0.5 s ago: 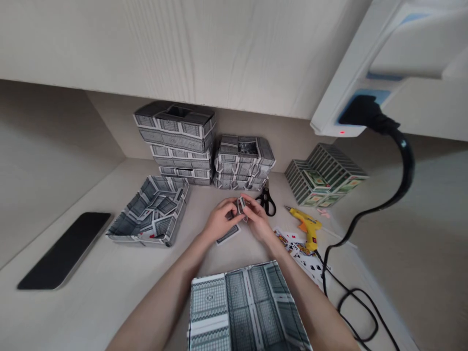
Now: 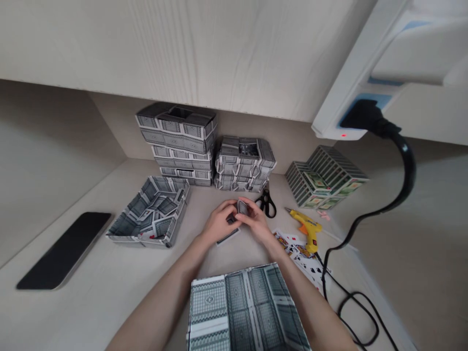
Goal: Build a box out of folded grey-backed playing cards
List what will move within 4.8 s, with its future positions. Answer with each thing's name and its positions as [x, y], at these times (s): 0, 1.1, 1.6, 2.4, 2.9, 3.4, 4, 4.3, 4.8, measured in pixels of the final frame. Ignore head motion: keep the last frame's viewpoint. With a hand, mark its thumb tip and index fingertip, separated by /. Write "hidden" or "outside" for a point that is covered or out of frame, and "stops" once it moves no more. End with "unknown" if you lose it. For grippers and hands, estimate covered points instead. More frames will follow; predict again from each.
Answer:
folded grey-backed playing card: [231, 217] [231, 213] [229, 214] [234, 208] stops
left hand: [240, 219]/[239, 218] [239, 216]/[236, 215] [241, 217]/[234, 215] [230, 205]/[233, 212] [239, 218]/[241, 198] [234, 217]/[240, 199] [237, 216]/[237, 198] [239, 218]/[239, 200] [239, 220]/[239, 200]
right hand: [238, 216]/[240, 199] [243, 210]/[236, 198] [242, 211]/[233, 203] [239, 214]/[236, 205] [241, 211]/[238, 211] [242, 210]/[242, 204] [244, 210]/[240, 206] [244, 209]/[241, 208] [244, 208]/[241, 213]

